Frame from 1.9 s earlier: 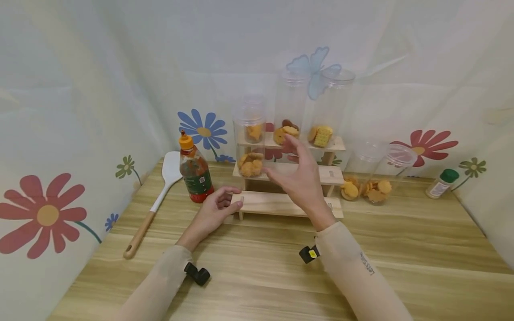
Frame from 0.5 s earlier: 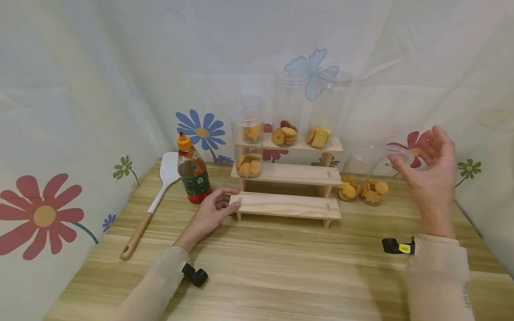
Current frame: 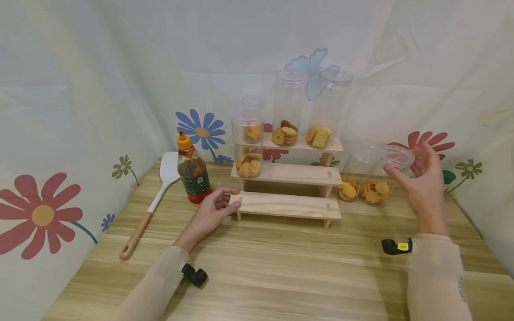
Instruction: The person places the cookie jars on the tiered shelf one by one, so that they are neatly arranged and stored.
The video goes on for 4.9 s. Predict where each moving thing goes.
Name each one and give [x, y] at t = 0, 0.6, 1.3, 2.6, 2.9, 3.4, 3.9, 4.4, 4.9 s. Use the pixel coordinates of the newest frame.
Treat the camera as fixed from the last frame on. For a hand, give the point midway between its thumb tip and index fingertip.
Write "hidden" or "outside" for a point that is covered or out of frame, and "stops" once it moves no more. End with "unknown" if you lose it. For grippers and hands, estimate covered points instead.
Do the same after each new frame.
clear jar with many cookies: [385, 175] [385, 175] [385, 175] [408, 161] [414, 152] [395, 147] [358, 148] [314, 144] [289, 144]
right hand: [395, 153] [381, 164] [376, 174] [394, 160] [401, 152] [382, 148] [346, 149] [306, 145] [283, 146]

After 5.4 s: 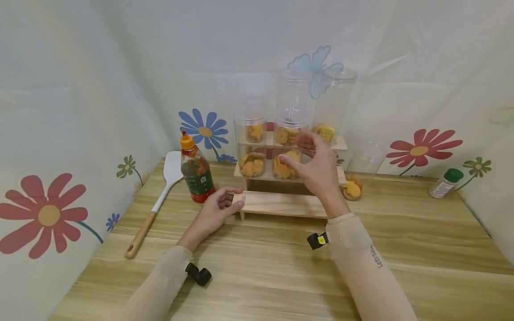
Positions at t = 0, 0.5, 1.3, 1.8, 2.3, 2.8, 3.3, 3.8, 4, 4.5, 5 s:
clear jar with a few yellow cookies: [362, 169] [362, 169] [362, 169] [362, 169] [362, 169] [362, 169] [366, 169] [365, 169] [365, 169] [367, 167] [392, 149]
right hand: [283, 147] [284, 150] [311, 149] [364, 139] [369, 148] [361, 155] [358, 158] [355, 165] [353, 170] [355, 166] [376, 148]

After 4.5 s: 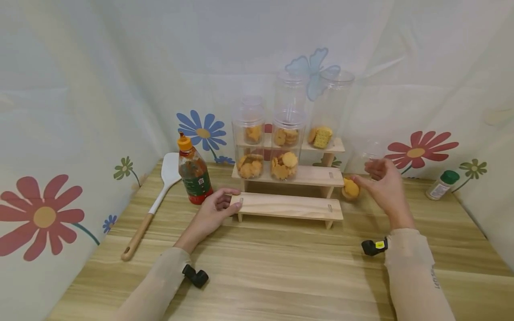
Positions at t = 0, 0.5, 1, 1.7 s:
clear jar with a few yellow cookies: [361, 169] [382, 150] [359, 146] [332, 151]
right hand: [352, 168] [372, 149] [347, 146] [325, 152]

